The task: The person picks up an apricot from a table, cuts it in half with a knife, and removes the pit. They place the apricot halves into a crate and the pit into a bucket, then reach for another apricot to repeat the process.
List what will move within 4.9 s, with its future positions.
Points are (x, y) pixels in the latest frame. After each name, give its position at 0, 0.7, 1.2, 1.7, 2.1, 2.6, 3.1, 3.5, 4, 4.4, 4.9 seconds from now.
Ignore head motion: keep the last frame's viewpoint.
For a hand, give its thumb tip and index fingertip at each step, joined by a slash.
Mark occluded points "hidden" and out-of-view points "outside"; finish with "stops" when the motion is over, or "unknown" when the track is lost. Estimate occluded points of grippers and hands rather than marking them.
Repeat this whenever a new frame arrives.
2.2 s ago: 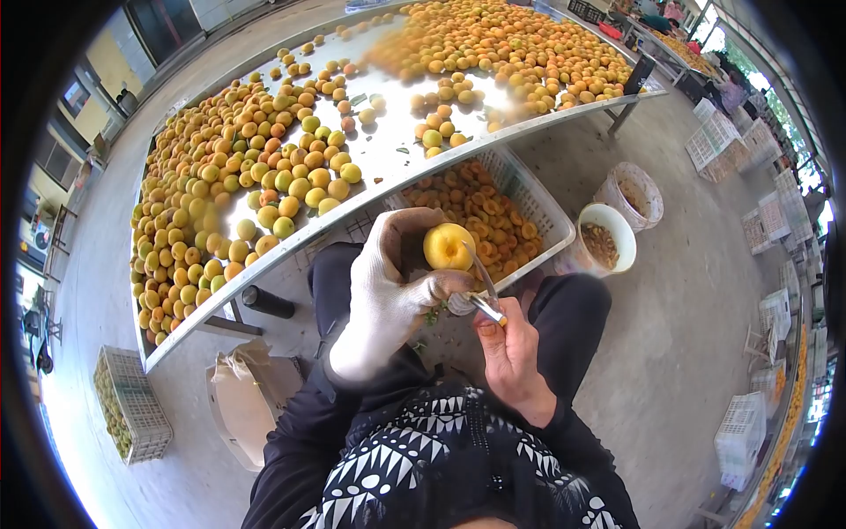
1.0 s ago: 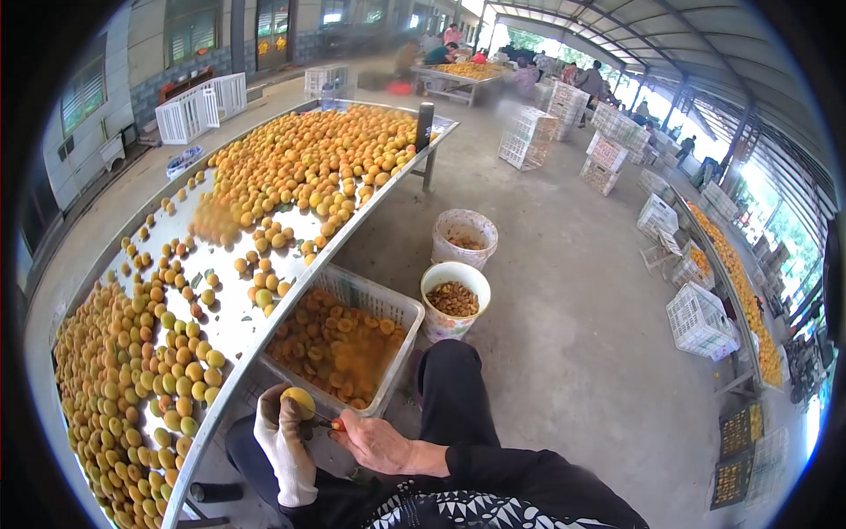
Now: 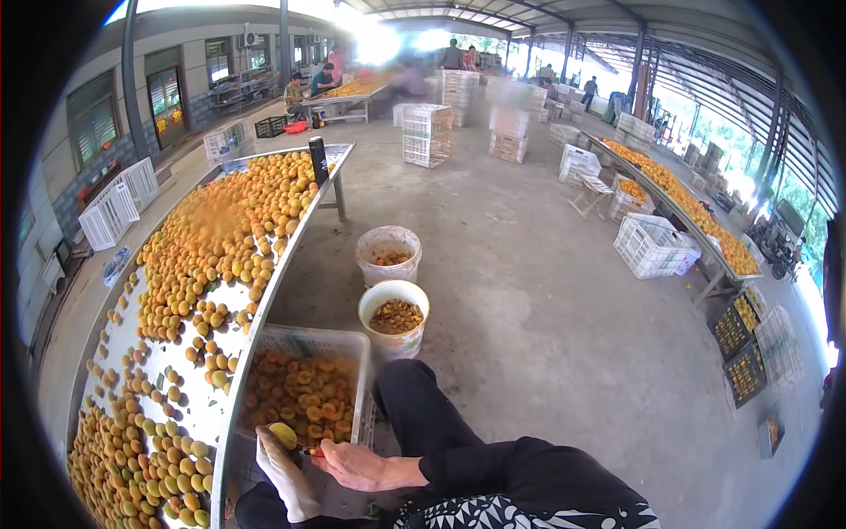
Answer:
red-handled pitting knife: (311, 451) (307, 447) (308, 448) (313, 445) (318, 439) (311, 399) (298, 402) (306, 389) (292, 407) (298, 412) (322, 427)
left hand: (260, 430)/(282, 429) (251, 421)/(278, 414) (258, 422)/(277, 419) (261, 418)/(282, 419) (258, 420)/(275, 407) (308, 417)/(310, 416) (285, 415)/(302, 414) (281, 403)/(306, 402) (276, 412)/(300, 410) (295, 413)/(310, 410) (317, 430)/(333, 427)
right hand: (316, 464)/(333, 456) (312, 456)/(331, 452) (317, 459)/(331, 453) (323, 454)/(338, 448) (329, 444)/(339, 434) (307, 405)/(308, 427) (293, 413)/(309, 419) (297, 396)/(314, 407) (293, 408)/(313, 413) (298, 414)/(319, 414) (324, 430)/(338, 428)

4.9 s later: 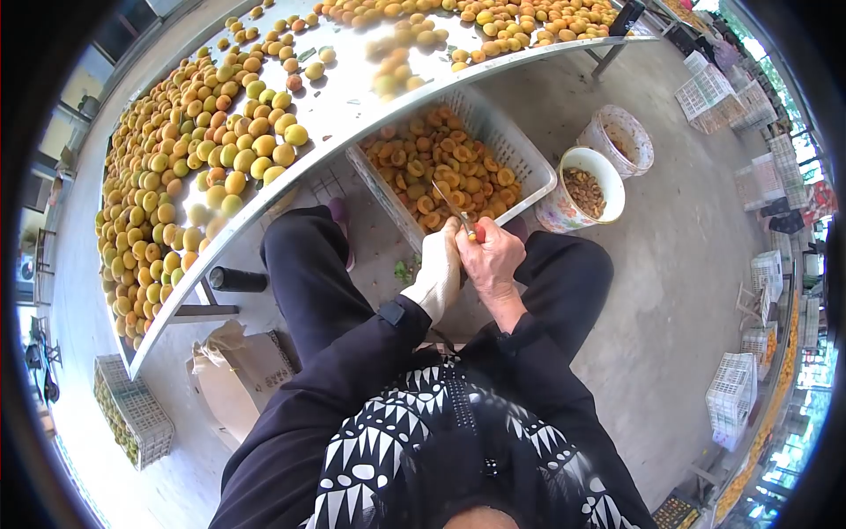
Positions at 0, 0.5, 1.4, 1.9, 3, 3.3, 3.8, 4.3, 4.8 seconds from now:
yellow apricot: hidden (457, 207) (433, 224) (377, 208) (369, 210) (373, 219) (360, 217) (383, 211) (382, 219)
red-handled pitting knife: (464, 221) (503, 188) (488, 182) (468, 236) (426, 258) (426, 261) (403, 259) (417, 266) (407, 266)
left hand: (450, 217)/(469, 230) (442, 171)/(450, 185) (458, 266)/(421, 187) (402, 245)/(370, 171) (395, 257)/(357, 176) (393, 260)/(354, 186) (354, 216)/(356, 189) (362, 198)/(385, 191) (367, 201)/(384, 206)
right hand: (463, 227)/(478, 238) (495, 187)/(479, 199) (456, 211)/(449, 204) (446, 265)/(450, 248) (412, 281)/(429, 271) (411, 283)/(429, 278) (392, 279)/(413, 275) (404, 277)/(425, 273) (400, 281)/(422, 279)

